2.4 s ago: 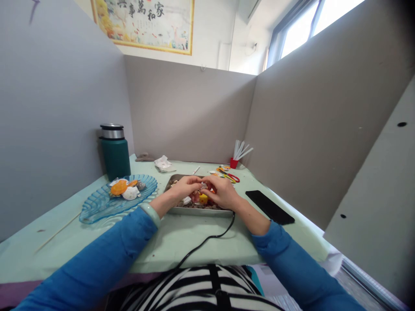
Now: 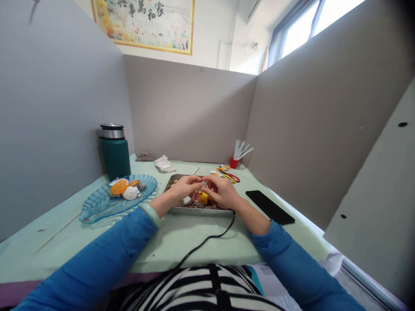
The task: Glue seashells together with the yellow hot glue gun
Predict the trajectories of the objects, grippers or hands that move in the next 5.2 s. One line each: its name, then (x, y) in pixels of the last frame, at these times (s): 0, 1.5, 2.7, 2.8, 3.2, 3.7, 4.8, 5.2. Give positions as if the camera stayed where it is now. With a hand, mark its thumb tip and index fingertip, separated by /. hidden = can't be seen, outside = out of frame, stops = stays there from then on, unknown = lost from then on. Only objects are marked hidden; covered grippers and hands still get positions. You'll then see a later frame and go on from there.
left hand: (206, 185)/(205, 186) (206, 184)/(205, 189) (206, 185)/(207, 187) (206, 185)/(207, 187) (205, 185)/(207, 185) (206, 184)/(206, 185) (149, 209)/(156, 207) (179, 186)/(183, 188)

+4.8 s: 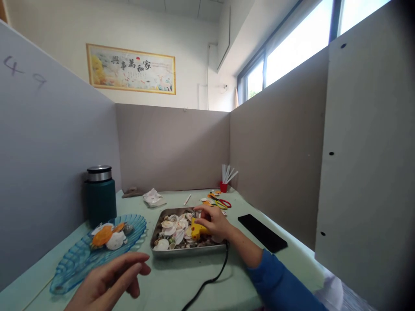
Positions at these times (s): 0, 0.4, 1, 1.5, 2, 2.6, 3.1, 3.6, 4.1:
left hand: (139, 265)/(146, 259) (169, 232)/(173, 232) (194, 218)/(193, 217) (194, 223)/(194, 222) (197, 223)/(195, 222) (192, 215)/(192, 217) stops

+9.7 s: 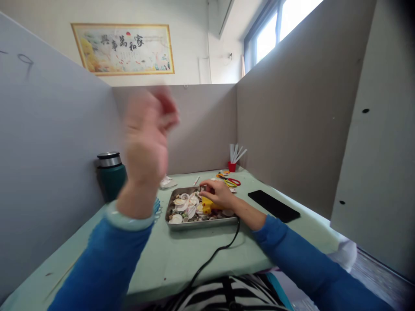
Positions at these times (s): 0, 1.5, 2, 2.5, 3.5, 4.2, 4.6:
left hand: (184, 135)/(189, 132) (203, 191)/(205, 192) (203, 192)/(203, 194) (203, 193)/(205, 193) (203, 192)/(206, 192) (204, 193)/(206, 194) (204, 186)/(205, 187)

